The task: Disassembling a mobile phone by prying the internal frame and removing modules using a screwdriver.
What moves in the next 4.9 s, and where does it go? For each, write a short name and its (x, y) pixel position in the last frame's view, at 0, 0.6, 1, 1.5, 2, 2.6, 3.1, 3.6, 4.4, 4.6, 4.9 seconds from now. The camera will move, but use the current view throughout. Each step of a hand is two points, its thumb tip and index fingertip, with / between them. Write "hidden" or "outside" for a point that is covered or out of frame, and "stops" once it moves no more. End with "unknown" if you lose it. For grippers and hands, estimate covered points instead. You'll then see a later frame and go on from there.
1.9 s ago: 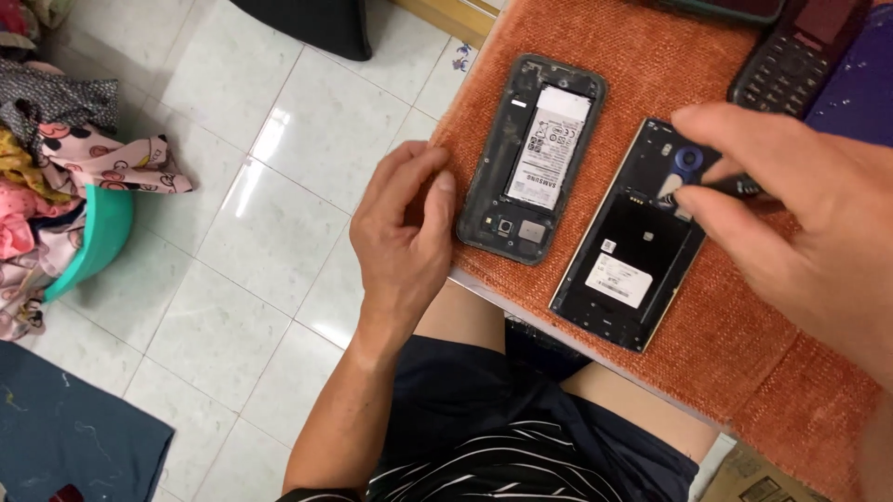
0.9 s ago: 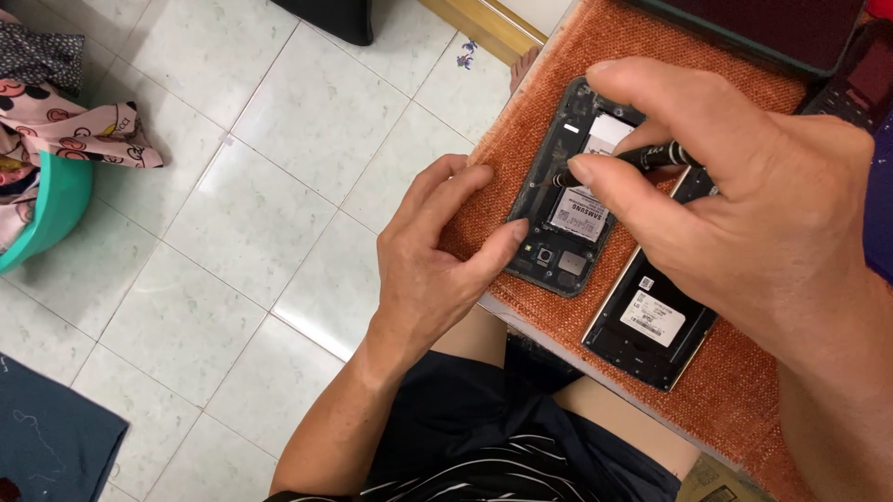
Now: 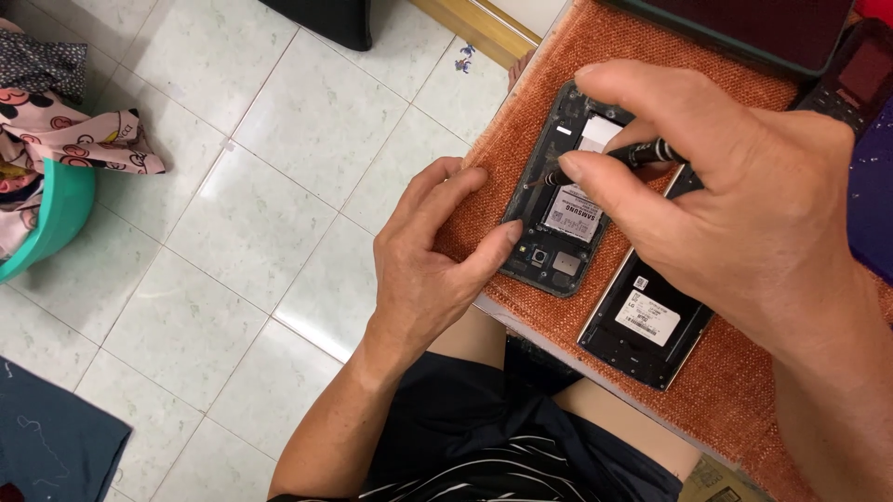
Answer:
black precision screwdriver: (624, 158) (617, 161) (600, 160) (577, 158) (552, 156) (674, 65) (764, 48) (795, 40) (773, 52) stops
left hand: (515, 225)/(481, 175) (513, 225)/(479, 175) (515, 227)/(479, 173) (515, 228)/(482, 172) (515, 231)/(483, 172) (471, 207)/(479, 178) (536, 211)/(499, 165) stops
right hand: (571, 146)/(589, 80) (564, 155)/(580, 93) (513, 124)/(485, 103) (543, 120)/(503, 102) (528, 127)/(526, 147) (646, 62)/(640, 42) (793, 3)/(774, 34) (738, 8)/outside (730, 19)/outside (734, 17)/outside (738, 16)/outside

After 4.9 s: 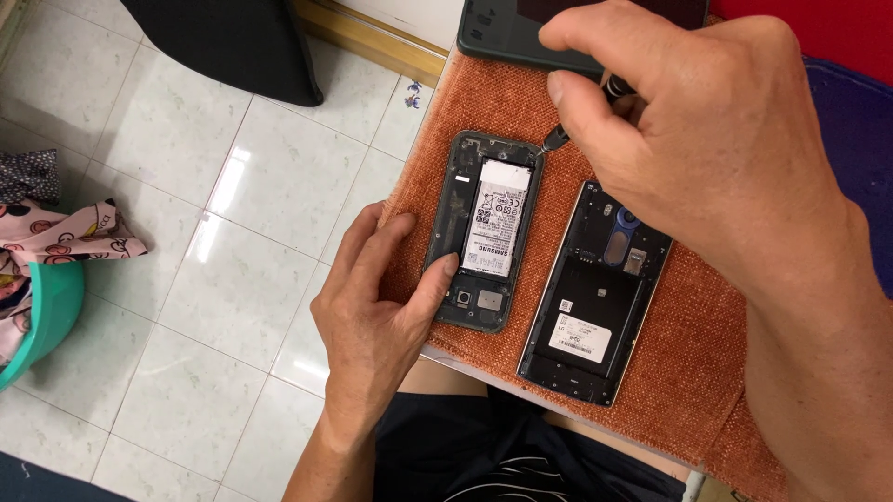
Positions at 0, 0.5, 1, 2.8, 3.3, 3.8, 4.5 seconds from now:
black precision screwdriver: (611, 91) (612, 90) (590, 107) hidden (579, 102) (592, 94) (586, 95)
left hand: (450, 261)/(407, 219) (450, 260)/(407, 219) (451, 259)/(409, 220) (379, 250)/(391, 218) (375, 249)/(389, 219) (370, 249)/(382, 216) (377, 249)/(390, 218)
right hand: (573, 61)/(554, 36) (569, 62)/(555, 43) (556, 99)/(543, 52) unknown

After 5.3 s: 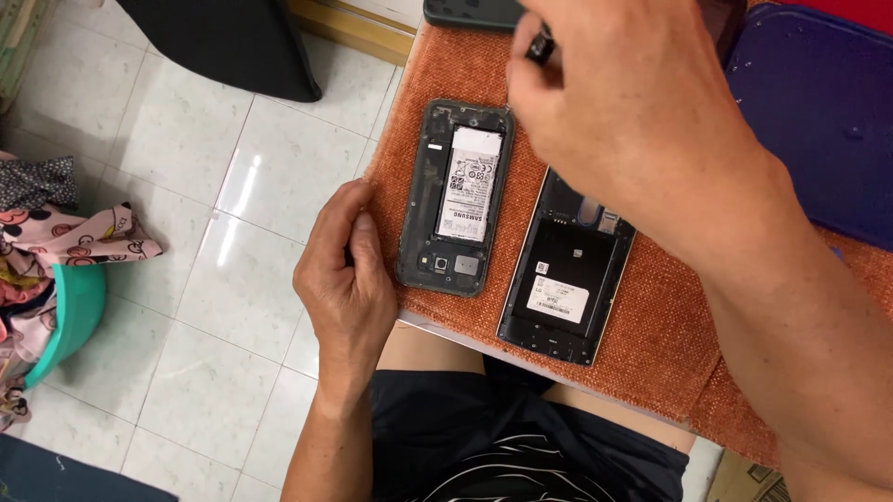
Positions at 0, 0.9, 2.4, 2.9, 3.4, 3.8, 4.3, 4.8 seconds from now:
black precision screwdriver: (540, 49) (542, 47) (530, 69) (533, 78) stops
left hand: (358, 216)/(370, 186) (362, 218)/(371, 187) (435, 231)/(378, 186) stops
right hand: (544, 51)/(540, 59) (548, 27)/(556, 52) (531, 49)/(469, 22) (551, 70)/(462, 34) (549, 68)/(466, 33) stops

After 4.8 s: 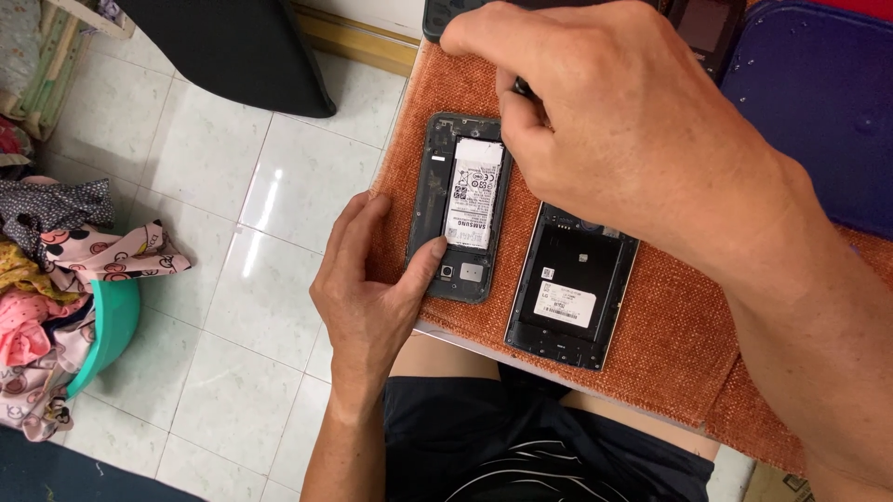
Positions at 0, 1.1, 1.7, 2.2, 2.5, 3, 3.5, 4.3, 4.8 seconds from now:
black precision screwdriver: (523, 86) (523, 86) (526, 84) (524, 85) (520, 89) (524, 85) (658, 150) (625, 194) (618, 195)
left hand: (440, 239)/(386, 198) (440, 241)/(386, 200) (440, 240)/(386, 199) (439, 240)/(385, 199) (439, 240)/(385, 199) (440, 239)/(385, 198) (441, 238)/(385, 199) (509, 252)/(465, 216) (550, 265)/(530, 215)
right hand: (535, 76)/(458, 50) (536, 72)/(460, 48) (537, 71)/(459, 46) (535, 74)/(458, 50) (529, 76)/(454, 50) (535, 69)/(459, 47) (601, 141)/(533, 102) (635, 190)/(568, 144) (626, 191)/(560, 148)

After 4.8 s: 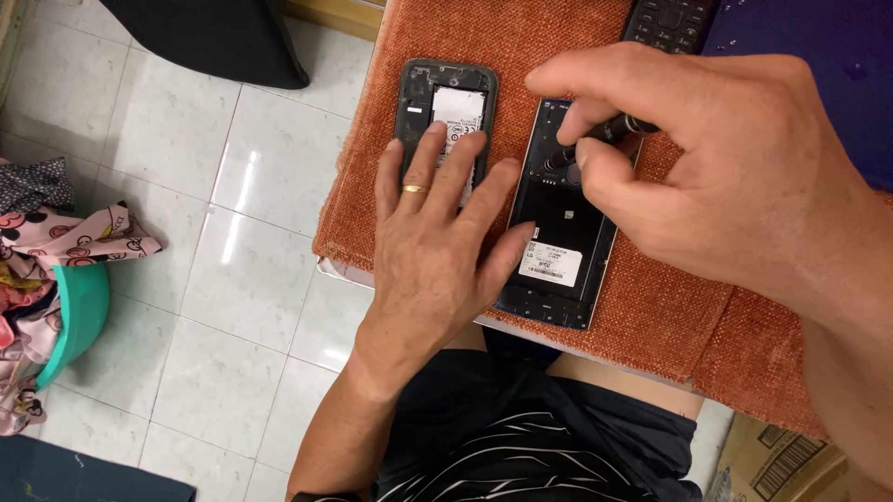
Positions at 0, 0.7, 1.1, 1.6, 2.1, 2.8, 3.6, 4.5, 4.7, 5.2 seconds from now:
black precision screwdriver: (604, 134) (613, 122) (616, 122) (616, 119) (616, 111) (614, 113) (616, 113) (609, 164) (607, 176) hidden
left hand: (533, 220)/(512, 166) (522, 213)/(527, 163) (520, 210)/(516, 167) (523, 210)/(516, 166) (521, 209)/(524, 167) (523, 209)/(526, 168) (523, 209)/(518, 169) (462, 207)/(427, 171) (456, 203)/(427, 174) (430, 197)/(420, 168)
right hand: (612, 130)/(542, 82) (581, 114)/(551, 70) (584, 114)/(548, 72) (584, 115)/(551, 70) (587, 105)/(548, 61) (588, 94)/(561, 50) (588, 112)/(550, 65) (540, 119)/(518, 99) (562, 139)/(492, 95) (553, 131)/(496, 83)

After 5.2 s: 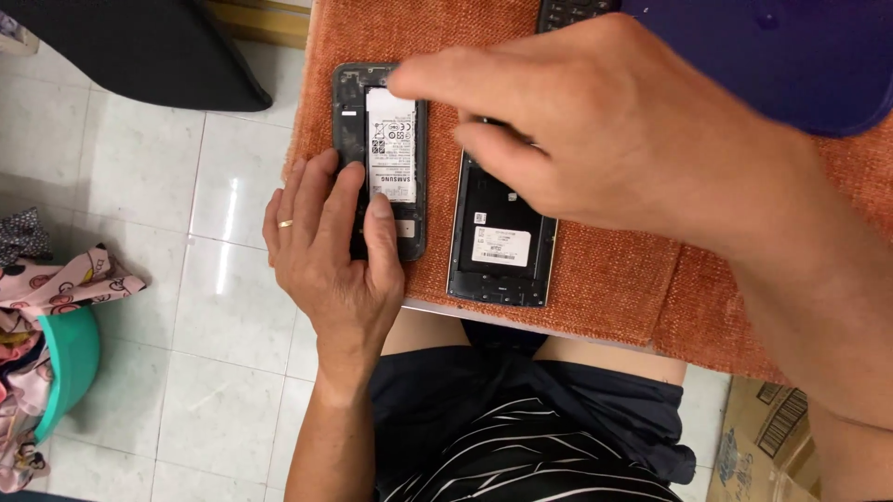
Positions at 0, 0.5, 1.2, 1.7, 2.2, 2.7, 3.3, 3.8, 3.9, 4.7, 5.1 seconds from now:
black precision screwdriver: hidden hidden hidden (504, 126) (493, 92) (397, 3) (397, 5) outside outside outside outside
left hand: (373, 197)/(360, 171) (359, 200)/(358, 171) (356, 201)/(355, 172) (368, 199)/(348, 171) (422, 200)/(352, 165) (428, 206)/(339, 166) (371, 202)/(333, 176) (373, 205)/(335, 177) (371, 203)/(334, 175) (335, 210)/(313, 175) (334, 211)/(311, 173)
right hand: (466, 118)/(400, 78) (453, 121)/(408, 90) (473, 120)/(403, 83) (486, 116)/(419, 73) (452, 113)/(408, 25) (358, 20)/outside (362, 17)/outside outside outside outside outside/(472, 18)

